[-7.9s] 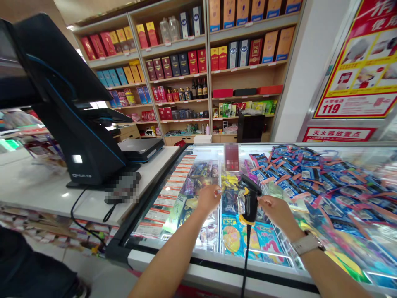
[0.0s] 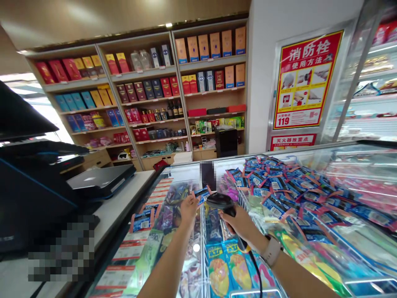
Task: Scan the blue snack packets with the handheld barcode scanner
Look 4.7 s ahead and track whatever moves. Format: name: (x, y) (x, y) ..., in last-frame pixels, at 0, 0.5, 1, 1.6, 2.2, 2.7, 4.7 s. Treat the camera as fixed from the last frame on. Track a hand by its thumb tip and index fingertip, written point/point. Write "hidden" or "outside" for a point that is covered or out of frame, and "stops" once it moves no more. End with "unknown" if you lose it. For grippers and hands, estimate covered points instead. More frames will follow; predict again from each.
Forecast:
black and yellow barcode scanner: (227, 209) (233, 214) (230, 216) (165, 226) (269, 189) (270, 187) (228, 210)
blue snack packet with pink edges: (202, 196) (203, 196) (200, 196) (141, 221) stops
blue snack packet with pink edges: hidden hidden hidden hidden hidden (255, 181) (204, 196)
left hand: (201, 196)/(198, 198) (202, 196)/(200, 198) (198, 197)/(196, 197) (131, 230)/(134, 217) (234, 193)/(237, 187) (256, 179)/(251, 179) (203, 195)/(203, 201)
right hand: (219, 213)/(224, 217) (224, 217)/(229, 224) (224, 208)/(223, 211) (160, 219)/(156, 221) (265, 183)/(265, 183) (267, 180)/(266, 180) (220, 215)/(226, 220)

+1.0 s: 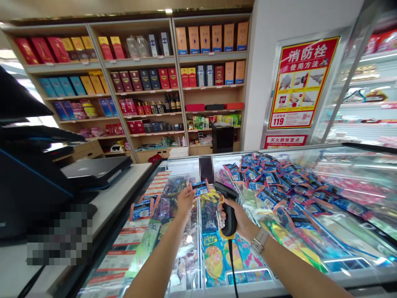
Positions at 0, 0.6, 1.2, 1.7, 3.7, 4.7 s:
black and yellow barcode scanner: (228, 207) (165, 215) (265, 183) (266, 182) (227, 201) (214, 196)
blue snack packet with pink edges: (199, 189) (141, 210) (140, 212) (140, 212) (140, 212) hidden
blue snack packet with pink edges: hidden hidden hidden (251, 176) (204, 189) (138, 221)
left hand: (198, 189)/(195, 189) (131, 219)/(134, 207) (232, 186)/(234, 181) (253, 175)/(248, 174) (202, 188)/(202, 193) (183, 199)/(186, 192)
right hand: (223, 199)/(222, 202) (160, 209)/(157, 211) (261, 178)/(262, 178) (264, 175)/(262, 175) (220, 206)/(225, 210) (212, 189)/(211, 189)

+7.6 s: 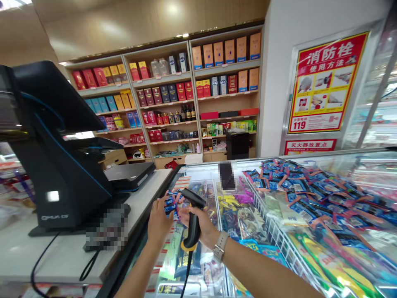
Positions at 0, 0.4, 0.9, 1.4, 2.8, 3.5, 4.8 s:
black and yellow barcode scanner: (193, 215) (283, 194) (285, 195) (273, 199) (253, 207) (210, 206) (286, 195)
blue snack packet with pink edges: (170, 204) (169, 215) (169, 215) (169, 215) (169, 215) hidden hidden
blue snack packet with pink edges: hidden hidden (264, 183) (252, 191) (217, 192) (182, 197) (188, 203)
left hand: (171, 211)/(170, 198) (248, 197)/(251, 192) (267, 188)/(262, 182) (256, 190)/(252, 191) (218, 192)/(214, 191) (183, 204)/(185, 197) (264, 190)/(258, 190)
right hand: (189, 208)/(188, 208) (278, 186)/(279, 185) (280, 187)/(280, 189) (261, 194)/(268, 196) (243, 201)/(244, 207) (206, 197)/(206, 200) (283, 184)/(280, 184)

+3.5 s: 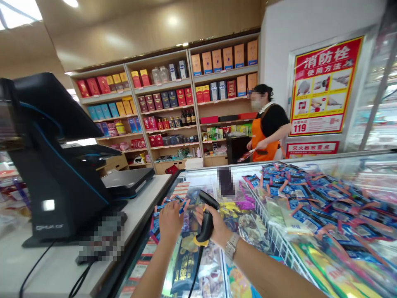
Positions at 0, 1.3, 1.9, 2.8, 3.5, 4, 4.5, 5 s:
black and yellow barcode scanner: (207, 214) (285, 202) (254, 215) (255, 215) (197, 219) (284, 198) (304, 195) (273, 207)
blue snack packet with pink edges: (179, 204) (186, 212) (186, 212) (186, 212) hidden hidden hidden hidden
blue snack packet with pink edges: hidden (260, 195) (221, 198) (221, 199) (167, 208) (175, 222) stops
blue snack packet with pink edges: hidden hidden hidden hidden hidden hidden (286, 188) (239, 198)
left hand: (179, 213)/(182, 205) (263, 197)/(257, 197) (221, 199)/(218, 201) (221, 199)/(220, 201) (175, 220)/(175, 208) (246, 206)/(248, 200) (293, 191)/(287, 188) (240, 196)/(235, 196)
right hand: (203, 205)/(203, 208) (282, 191)/(279, 191) (244, 217)/(254, 229) (247, 214)/(254, 225) (194, 208)/(192, 214) (280, 190)/(279, 190) (300, 186)/(301, 189) (261, 198)/(264, 206)

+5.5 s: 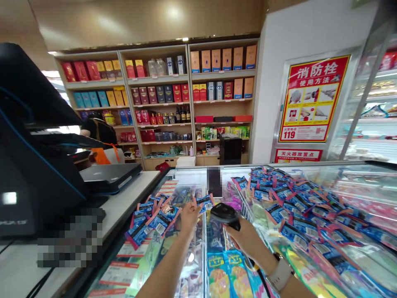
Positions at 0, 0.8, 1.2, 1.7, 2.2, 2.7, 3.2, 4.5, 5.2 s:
black and yellow barcode scanner: (230, 219) (185, 214) (196, 213) (281, 202) (278, 203) (242, 210) (237, 217) (202, 214) (298, 198)
blue snack packet with pink edges: (204, 203) (162, 209) (160, 209) (158, 210) (158, 210) (158, 210) (158, 210) hidden hidden
blue snack packet with pink edges: hidden hidden hidden (261, 185) (242, 192) (218, 202) (209, 199) (168, 209) hidden
left hand: (205, 204)/(200, 207) (158, 207)/(159, 197) (173, 204)/(178, 200) (254, 195)/(252, 189) unknown
right hand: (224, 226)/(229, 232) (183, 201)/(180, 205) (195, 201)/(193, 204) (279, 192)/(276, 194) (273, 192)/(273, 195) (232, 203)/(237, 206) (229, 221)/(236, 231) (200, 204)/(200, 205) (295, 190)/(297, 192)

